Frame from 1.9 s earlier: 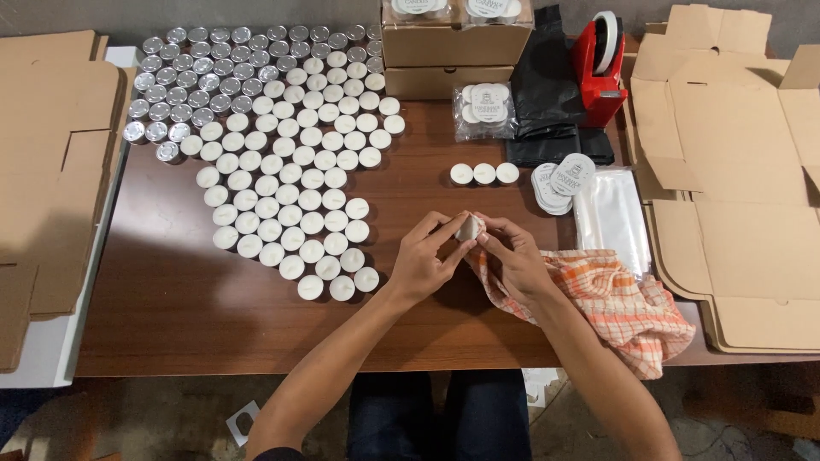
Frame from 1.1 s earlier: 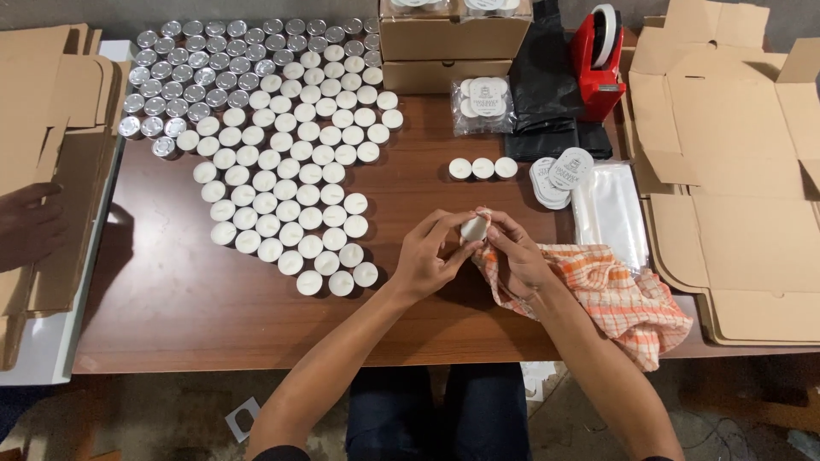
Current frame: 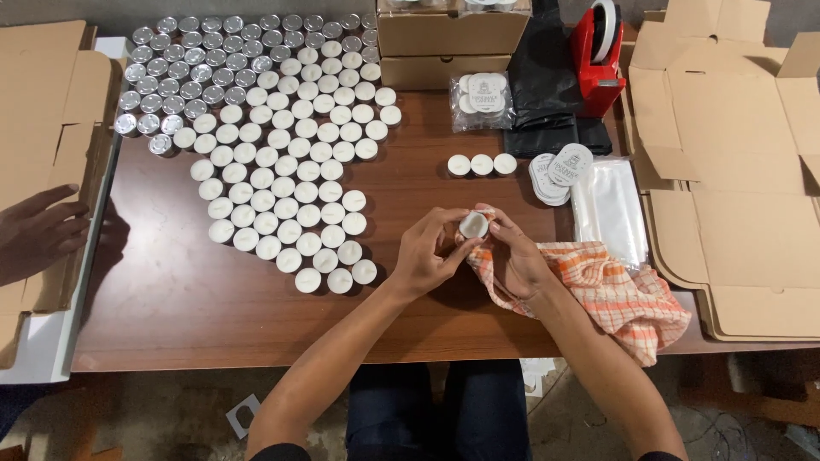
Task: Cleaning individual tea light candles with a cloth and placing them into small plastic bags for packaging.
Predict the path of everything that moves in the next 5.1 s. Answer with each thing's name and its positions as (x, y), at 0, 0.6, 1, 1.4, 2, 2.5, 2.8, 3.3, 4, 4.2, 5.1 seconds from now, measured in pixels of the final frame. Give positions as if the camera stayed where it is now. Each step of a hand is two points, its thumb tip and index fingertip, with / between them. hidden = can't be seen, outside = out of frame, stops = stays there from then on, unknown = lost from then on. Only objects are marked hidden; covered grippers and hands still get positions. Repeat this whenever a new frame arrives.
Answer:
white tea light candle: (474, 227) (473, 231) (467, 219) (461, 211) (428, 169) (438, 168) stops
orange and white checked cloth: (594, 289) (596, 290) (596, 289) (596, 290) (607, 289) (612, 293) (619, 302) (609, 306) (808, 256) (801, 232) (750, 254)
left hand: (475, 238)/(467, 212) (481, 242)/(478, 213) (473, 231)/(466, 202) (469, 220)/(454, 193) (433, 179)/(422, 155) (455, 192)/(432, 152) (459, 279)/(447, 241) (453, 316)/(444, 295) stops
right hand: (489, 227)/(479, 210) (491, 225)/(481, 216) (486, 225)/(489, 225) (484, 218)/(482, 215) (478, 223)/(475, 215) (491, 224)/(480, 213) (522, 271)/(522, 259) (575, 327)/(566, 306) outside (790, 241)/(809, 232) (617, 295)/(618, 283)

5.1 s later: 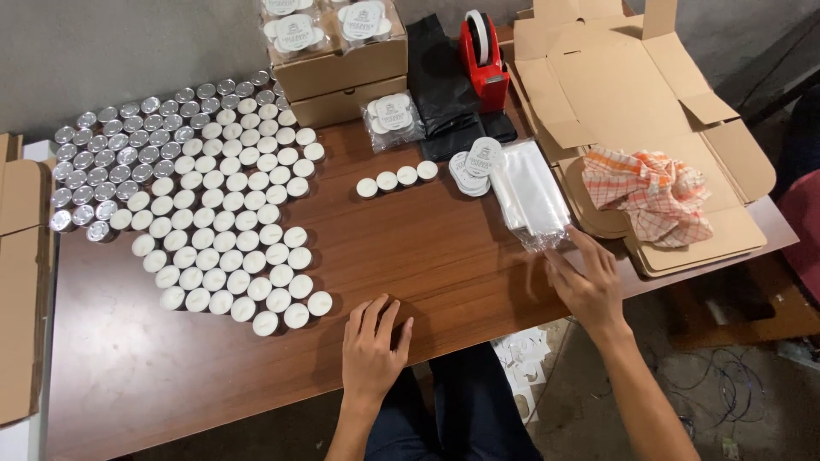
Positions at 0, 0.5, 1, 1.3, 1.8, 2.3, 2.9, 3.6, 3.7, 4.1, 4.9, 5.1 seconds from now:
right hand: (552, 261)/(547, 250) (546, 242)/(543, 223) (546, 237)/(540, 221) (550, 234)/(550, 232) (553, 237)/(552, 225) (548, 247)/(548, 240) (545, 253)/(542, 247) (540, 257)/(542, 251) (543, 257)/(543, 252) (543, 262)/(540, 260) (549, 252)/(549, 239) (547, 247)/(547, 239)

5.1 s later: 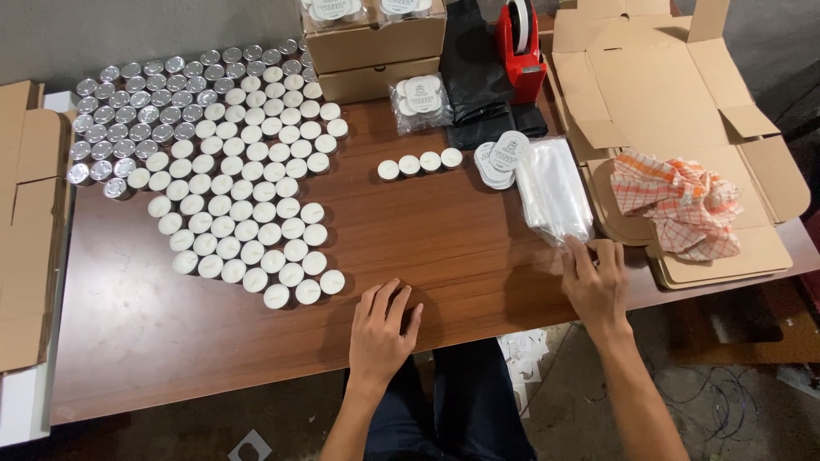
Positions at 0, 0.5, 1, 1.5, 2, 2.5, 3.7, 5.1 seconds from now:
small clear plastic bag: hidden hidden (568, 224) (588, 246) (631, 258) (557, 236) (411, 207) (416, 211)
left hand: (417, 305)/(406, 290) (417, 305)/(406, 290) (416, 305)/(405, 291) (415, 305)/(404, 291) (414, 305)/(403, 290) (415, 303)/(404, 277) (392, 211)/(400, 197) (392, 201)/(405, 196)
right hand: (568, 248)/(569, 239) (579, 249)/(579, 240) (594, 257)/(592, 246) (595, 265)/(588, 265) (659, 272)/(644, 264) (545, 264)/(560, 239) (451, 193)/(454, 186) (455, 211)/(448, 205)

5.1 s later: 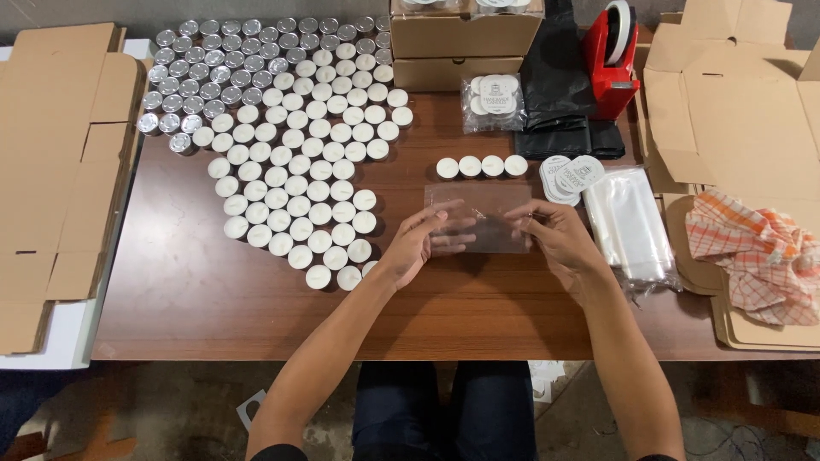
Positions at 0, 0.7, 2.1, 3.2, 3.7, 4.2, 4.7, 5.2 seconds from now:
white tea light candle: (515, 165) (515, 165) (524, 176) (528, 195) (512, 207) (492, 208) (480, 214) (467, 221)
small clear plastic bag: (477, 218) (483, 225) (470, 217) (465, 212) (476, 219) (480, 222) (490, 231) (494, 236)
left hand: (457, 205)/(469, 201) (456, 227)/(462, 219) (449, 218)/(451, 211) (447, 213)/(448, 206) (455, 218)/(461, 211) (458, 229)/(469, 210) (464, 232)/(476, 214) (467, 233)/(479, 225)
right hand: (516, 224)/(510, 217) (521, 228)/(498, 201) (516, 185)/(536, 169) (521, 212)/(532, 179) (504, 230)/(507, 194) (509, 222)/(512, 205) (513, 226)/(494, 213) (519, 229)/(477, 209)

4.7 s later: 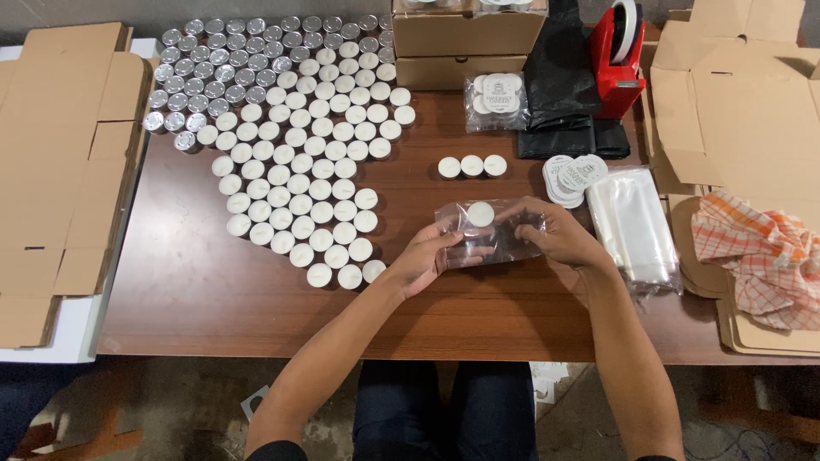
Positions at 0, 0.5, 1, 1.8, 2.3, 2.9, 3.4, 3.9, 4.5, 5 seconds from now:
white tea light candle: (495, 165) (495, 165) (495, 165) (509, 185) (539, 182) (497, 231) (483, 232) (477, 247) (450, 229) (447, 225)
white tea light candle: (480, 214) (467, 221) (462, 218) (446, 202) (446, 203) (461, 216) (460, 214) (468, 220) (444, 204) (436, 200)
small clear plastic bag: (491, 232) (495, 236) (494, 236) (476, 212) (479, 215) (488, 234) (488, 230) (493, 235) (477, 209) (468, 203)
left hand: (464, 233)/(477, 214) (467, 233)/(480, 225) (465, 229)/(478, 221) (447, 208)/(463, 205) (448, 210)/(460, 205) (458, 220)/(470, 216) (450, 215)/(466, 216) (452, 222)/(470, 221) (434, 201)/(453, 199) (432, 197)/(447, 194)
right hand: (514, 226)/(495, 213) (520, 230)/(477, 210) (517, 234)/(476, 212) (503, 200)/(523, 178) (529, 197)/(547, 177) (503, 246)/(491, 214) (510, 232)/(499, 225) (515, 230)/(498, 235) (541, 196)/(531, 182) (497, 200)/(498, 184)

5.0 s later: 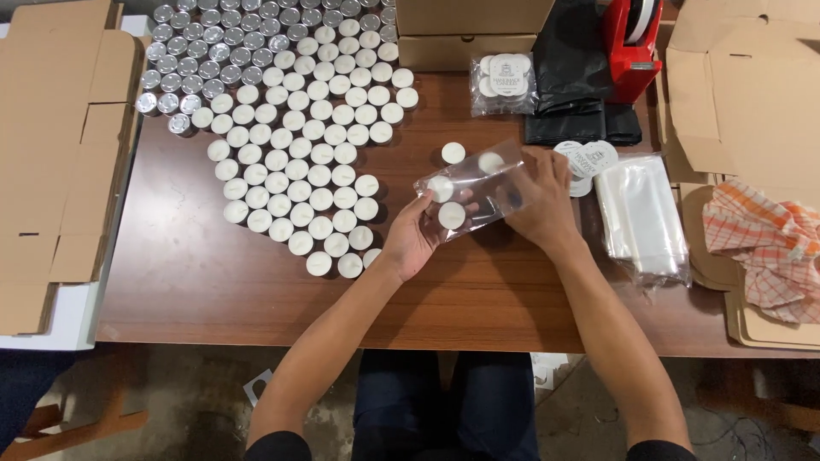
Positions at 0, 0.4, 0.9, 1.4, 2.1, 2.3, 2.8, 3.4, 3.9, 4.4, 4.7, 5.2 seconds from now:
white tea light candle: (452, 154) (452, 154) (452, 154) (452, 154) (452, 154) (452, 154) (452, 154) (452, 154) (493, 167) (514, 170) (545, 178) (518, 215)
white tea light candle: (491, 163) (512, 180) (559, 163) (526, 204) (496, 207) (495, 208) (490, 205) (462, 189) (465, 185) (465, 187) (470, 189) (485, 198)
white tea light candle: (451, 215) (457, 221) (457, 220) (468, 232) (473, 237) (473, 237) (466, 238) (447, 224) (448, 222) (449, 223) (451, 223) (460, 233)
white tea light candle: (439, 190) (448, 195) (448, 193) (462, 205) (467, 210) (468, 210) (461, 209) (436, 199) (437, 196) (438, 197) (442, 198) (454, 205)
small clear plastic bag: (473, 192) (482, 196) (485, 199) (495, 217) (494, 223) (495, 223) (491, 222) (475, 197) (474, 194) (475, 194) (479, 196) (487, 213)
left hand: (435, 186)/(451, 183) (440, 191)/(456, 189) (443, 188)/(461, 187) (455, 198)/(474, 200) (460, 211)/(471, 210) (461, 213)/(471, 212) (462, 209)/(472, 208) (435, 188)/(451, 184) (436, 187)/(451, 181) (437, 185)/(450, 183) (442, 190)/(454, 185) (458, 205)/(461, 199)
right hand: (502, 189)/(504, 172) (504, 194)/(528, 177) (549, 179)/(566, 159) (531, 221)/(526, 192) (505, 225)/(502, 197) (501, 225)/(501, 198) (513, 221)/(514, 193) (492, 193)/(484, 160) (496, 196)/(504, 172) (508, 182)/(527, 165) (538, 198)/(544, 164) (526, 228)/(508, 197)

